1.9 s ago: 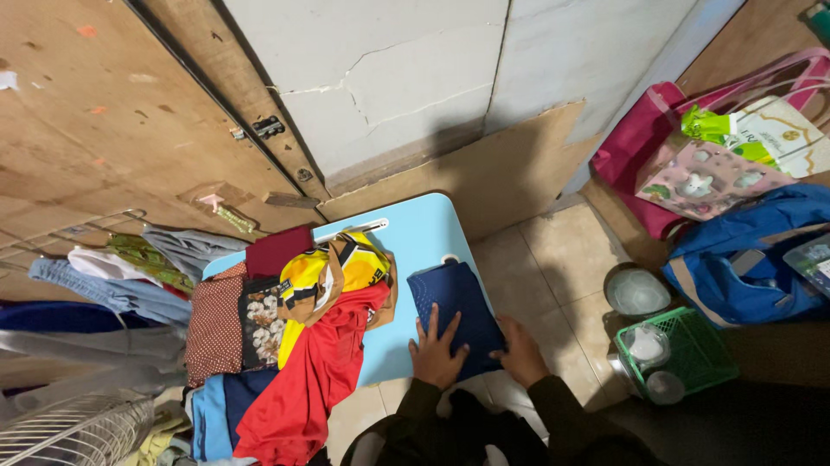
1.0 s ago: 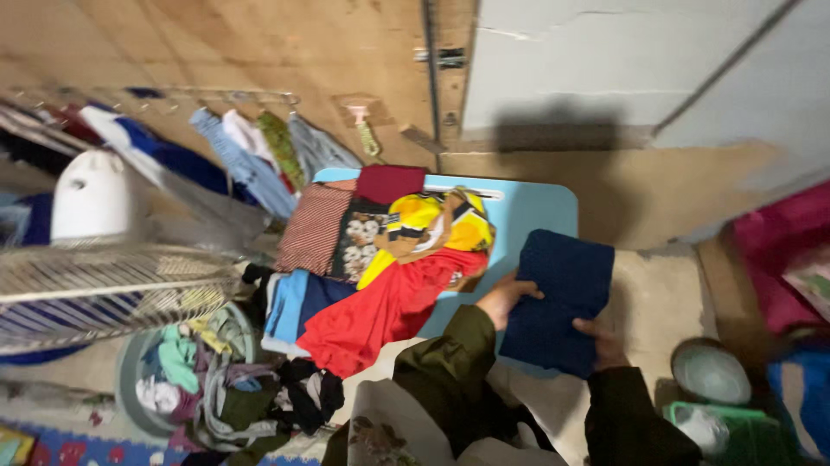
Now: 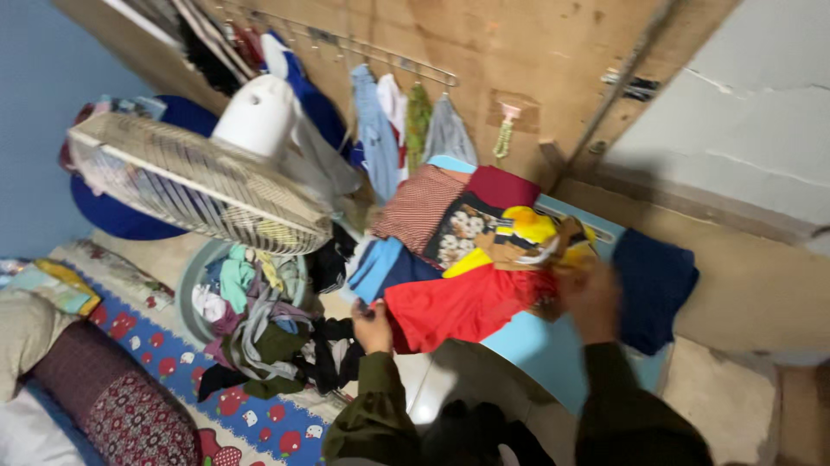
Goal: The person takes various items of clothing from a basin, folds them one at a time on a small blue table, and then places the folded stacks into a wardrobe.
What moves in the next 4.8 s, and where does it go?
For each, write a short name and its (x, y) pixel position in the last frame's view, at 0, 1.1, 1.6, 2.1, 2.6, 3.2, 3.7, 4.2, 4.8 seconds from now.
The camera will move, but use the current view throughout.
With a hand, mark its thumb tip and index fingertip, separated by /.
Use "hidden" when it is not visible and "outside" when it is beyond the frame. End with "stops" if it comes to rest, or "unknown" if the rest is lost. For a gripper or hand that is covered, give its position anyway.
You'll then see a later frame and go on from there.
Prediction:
folded navy garment: (651, 290) (651, 290) (658, 250) (661, 265) (684, 261) (659, 234) (725, 258) (741, 270) (668, 309)
folded navy garment with light blue trim: (393, 269) (486, 269) (701, 345) (744, 344) (735, 326) (638, 278) (702, 257) (695, 268) (684, 285)
left hand: (380, 298)/(360, 297) (470, 234)/(476, 214) (637, 285)/(635, 270) (655, 291)/(671, 276) (635, 272)/(617, 251) (569, 264)/(578, 228) (671, 322)/(675, 269) (658, 337)/(643, 293) (483, 310)/(460, 284)
right hand: (565, 270)/(579, 262) (523, 269)/(499, 248) (716, 351)/(691, 337) (763, 347)/(731, 338) (745, 325)/(712, 317) (641, 278)/(626, 274) (676, 266)/(665, 258) (657, 286)/(663, 255) (524, 261)/(523, 257)

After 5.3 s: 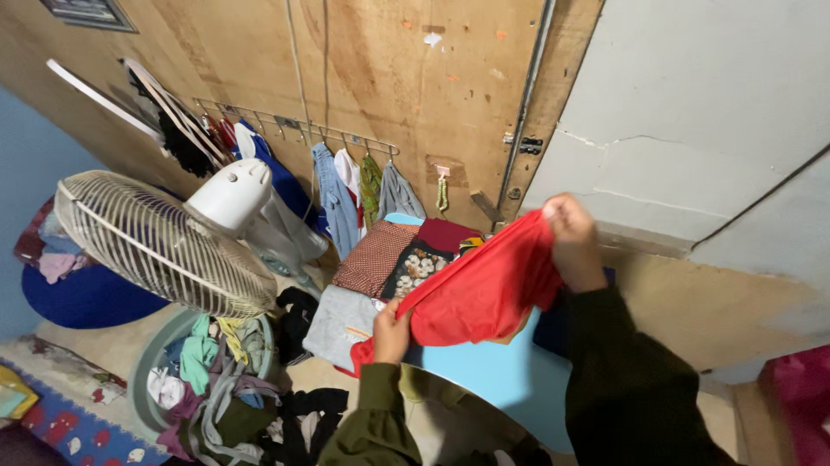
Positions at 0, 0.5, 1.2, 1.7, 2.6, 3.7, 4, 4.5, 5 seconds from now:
red football jersey: (477, 291) (423, 315) (410, 342) (418, 352) (421, 358) (429, 361) (430, 355) (431, 371) (435, 364)
left hand: (416, 308)/(417, 305) (358, 311)/(364, 305) (399, 327)/(383, 298) (387, 309)/(393, 313) (404, 325)/(394, 288) (421, 338)/(416, 328) (410, 323)/(413, 301) (397, 310)/(415, 307) (417, 358)/(410, 344)
right hand: (550, 210)/(546, 216) (532, 211)/(532, 209) (429, 289)/(414, 304) (432, 324)/(437, 314) (414, 299)/(399, 280) (455, 289)/(448, 268) (463, 305)/(458, 286) (452, 313)/(441, 305) (496, 254)/(489, 257)

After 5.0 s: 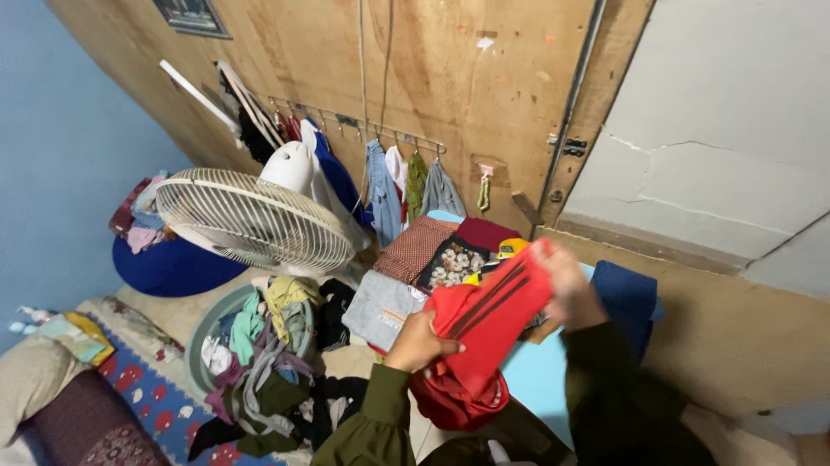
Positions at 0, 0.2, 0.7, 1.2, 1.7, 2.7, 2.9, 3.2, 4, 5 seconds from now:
red football jersey: (477, 337) (500, 329) (480, 358) (472, 358) (469, 340) (448, 358) (444, 349) (452, 339) (361, 398) (339, 384)
left hand: (457, 344)/(450, 331) (405, 330)/(402, 326) (442, 314)/(451, 296) (420, 314)/(428, 306) (433, 317)/(438, 310) (426, 312)/(438, 303) (407, 314)/(418, 307) (399, 375)/(408, 349) (243, 377)/(272, 366) outside
right hand: (538, 247)/(531, 250) (642, 209)/(631, 213) (499, 325)/(504, 274) (484, 334)/(476, 306) (485, 319)/(473, 297) (459, 322)/(464, 321) (489, 284)/(481, 290) (518, 244)/(505, 250) (426, 337)/(425, 324) (368, 245)/(356, 245)

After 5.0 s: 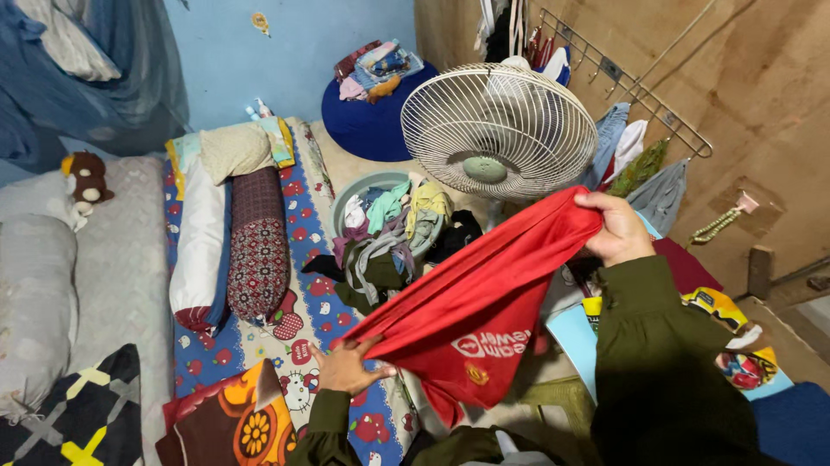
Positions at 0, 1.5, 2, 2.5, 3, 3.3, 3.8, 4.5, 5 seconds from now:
red football jersey: (480, 311) (419, 321) (391, 317) (413, 346) (450, 320) (550, 310) (705, 356) outside (760, 382)
left hand: (389, 365)/(376, 336) (264, 336)/(255, 337) (233, 332)/(228, 328) (359, 291)/(358, 288) (399, 321)/(398, 304) (394, 297)/(394, 292) (546, 182)/(530, 144) (700, 118)/(697, 113) (586, 335)/(593, 319)
right hand: (580, 198)/(566, 193) (548, 241)/(551, 243) (560, 246)/(551, 232) (486, 285)/(484, 252) (489, 235)/(480, 232) (681, 276)/(669, 262) outside outside outside

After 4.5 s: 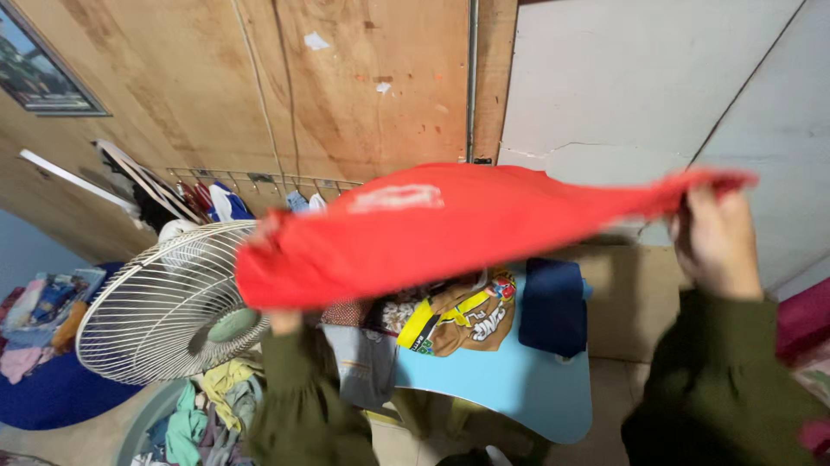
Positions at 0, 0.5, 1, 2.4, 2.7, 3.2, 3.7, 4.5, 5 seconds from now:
red football jersey: (454, 230) (470, 336) (458, 330) (476, 212) (457, 291) (466, 314) (466, 322) (461, 328) (451, 336)
left hand: (281, 237)/(278, 234) (368, 410)/(362, 393) (354, 343)/(335, 344) (285, 232)/(290, 229) (314, 348)/(319, 343) (333, 373)/(326, 376) (327, 381)/(322, 379) (330, 401)/(313, 392) (346, 407)/(336, 397)
right hand: (696, 183)/(683, 188) (625, 364)/(616, 367) (554, 304)/(564, 302) (679, 224)/(674, 212) (602, 319)/(598, 314) (603, 346)/(605, 335) (605, 367)/(610, 356) (427, 310)/(430, 290) (405, 316)/(407, 297)

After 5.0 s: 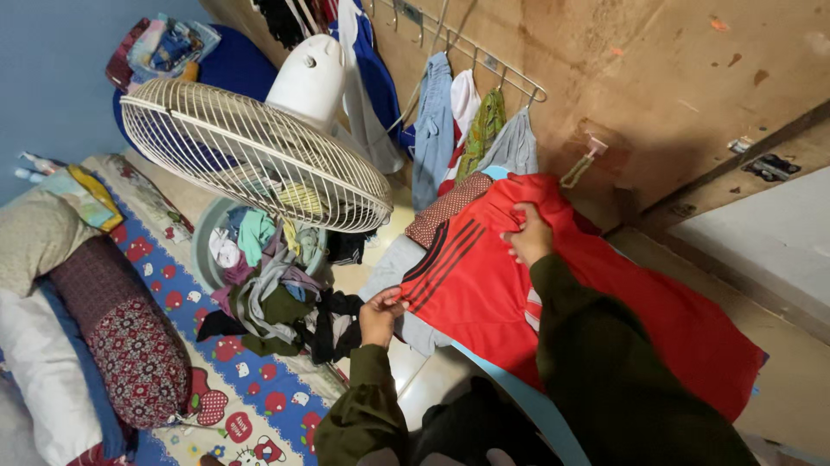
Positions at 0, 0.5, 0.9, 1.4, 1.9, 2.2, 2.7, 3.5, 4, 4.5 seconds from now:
red football jersey: (545, 285) (549, 289) (564, 306) (561, 293) (565, 285) (573, 292) (598, 297) (566, 292) (559, 307) (556, 311)
left hand: (407, 305)/(400, 290) (404, 309)/(399, 294) (402, 301)/(397, 299) (404, 260)/(401, 257) (488, 181)/(470, 159) (486, 178)/(475, 170) (461, 176)/(467, 166) (430, 205)/(420, 194) (431, 211)/(420, 202) (415, 205)/(415, 195)
right hand: (500, 238)/(511, 215) (495, 234)/(504, 220) (546, 271)/(541, 266) (666, 284)/(673, 277) (692, 250)/(699, 267) (726, 248)/(720, 252) (814, 293)/outside (779, 327)/(762, 326) (718, 332)/(738, 314) (748, 304)/(754, 290)

